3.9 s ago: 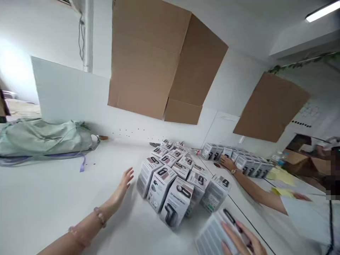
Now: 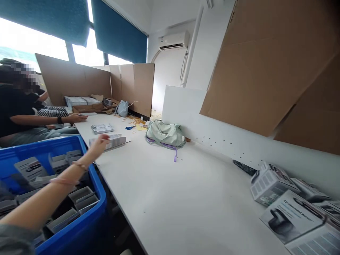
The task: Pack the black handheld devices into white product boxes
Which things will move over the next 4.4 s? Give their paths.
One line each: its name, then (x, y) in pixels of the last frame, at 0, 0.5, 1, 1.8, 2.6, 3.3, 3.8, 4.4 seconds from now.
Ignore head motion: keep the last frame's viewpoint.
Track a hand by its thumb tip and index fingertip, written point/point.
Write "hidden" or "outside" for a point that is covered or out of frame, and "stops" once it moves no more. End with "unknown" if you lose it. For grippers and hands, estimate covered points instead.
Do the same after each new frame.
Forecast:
white product box: hidden hidden (145, 195) (202, 218) (205, 191) (204, 181) (216, 199) (217, 208)
black handheld device: hidden hidden hidden hidden (225, 161) (246, 165) (226, 183) hidden

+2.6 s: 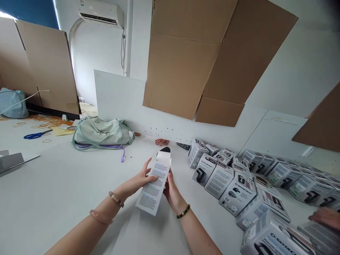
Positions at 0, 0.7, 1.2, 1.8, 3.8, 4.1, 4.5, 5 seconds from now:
white product box: (155, 183) (153, 173) (164, 185) (164, 193) (221, 192) stops
black handheld device: (166, 149) (178, 148) (164, 170) hidden hidden hidden hidden hidden
left hand: (157, 171)/(150, 157) (153, 173)/(142, 148) (163, 189)/(159, 162) (164, 185)/(164, 171) unknown
right hand: (169, 171)/(163, 165) (186, 148)/(189, 141) (165, 164)/(165, 163) (167, 181)/(164, 175) outside/(141, 251) outside/(136, 218) (155, 225)/(153, 200) (157, 215)/(155, 197)

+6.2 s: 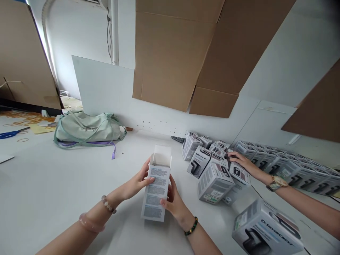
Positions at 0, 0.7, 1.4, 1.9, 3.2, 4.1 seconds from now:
white product box: (157, 188) (160, 186) (145, 162) (143, 167) (155, 186) (157, 187)
left hand: (155, 175)/(155, 156) (159, 181)/(156, 157) (146, 159)/(135, 146) (146, 169)/(137, 146) (157, 186)/(156, 177) (158, 186)/(153, 161)
right hand: (160, 201)/(165, 173) (164, 194)/(163, 176) (165, 177)/(164, 173) (154, 148)/(155, 145) (160, 172)/(159, 154) (157, 191)/(153, 177)

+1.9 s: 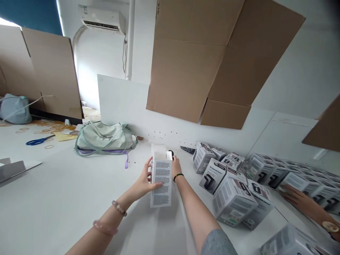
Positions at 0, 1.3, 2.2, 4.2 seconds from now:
white product box: (161, 178) (176, 200) (179, 201) (218, 195)
left hand: (162, 180)/(152, 156) (176, 199)/(173, 189) (176, 199)/(169, 173) unknown
right hand: (166, 157)/(167, 154) (179, 184)/(176, 166) (177, 206)/(172, 190) (181, 207)/(180, 208)

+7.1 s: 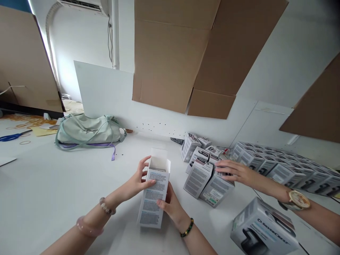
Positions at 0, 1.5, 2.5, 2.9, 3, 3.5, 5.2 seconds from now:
white product box: (155, 194) (142, 185) (139, 178) (151, 178) (152, 178) (152, 182) hidden
black handheld device: hidden (158, 142) (168, 145) (149, 161) (154, 168) (152, 176) hidden
left hand: (156, 178)/(152, 155) (144, 176)/(143, 151) (139, 181)/(137, 147) (151, 183)/(145, 154) (152, 183)/(149, 158) (153, 180)/(152, 169) (108, 213)/(121, 214)
right hand: (158, 201)/(159, 178) (159, 190)/(158, 188) (177, 141)/(179, 135) (152, 160)/(156, 153) (153, 164)/(155, 160) (155, 174)/(154, 163) unknown

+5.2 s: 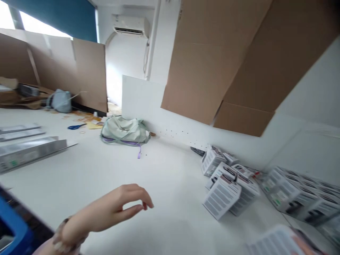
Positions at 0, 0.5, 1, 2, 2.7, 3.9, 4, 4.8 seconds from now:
white product box: (32, 153) (32, 153) (118, 164) (171, 196) (175, 199) (171, 204) (170, 202) (177, 188)
left hand: (142, 202)/(151, 206) outside (109, 172)/(107, 160) (173, 180)/(171, 171) (175, 190)/(176, 180) (175, 176)/(169, 169) (174, 174)/(168, 167) (177, 183)/(176, 173)

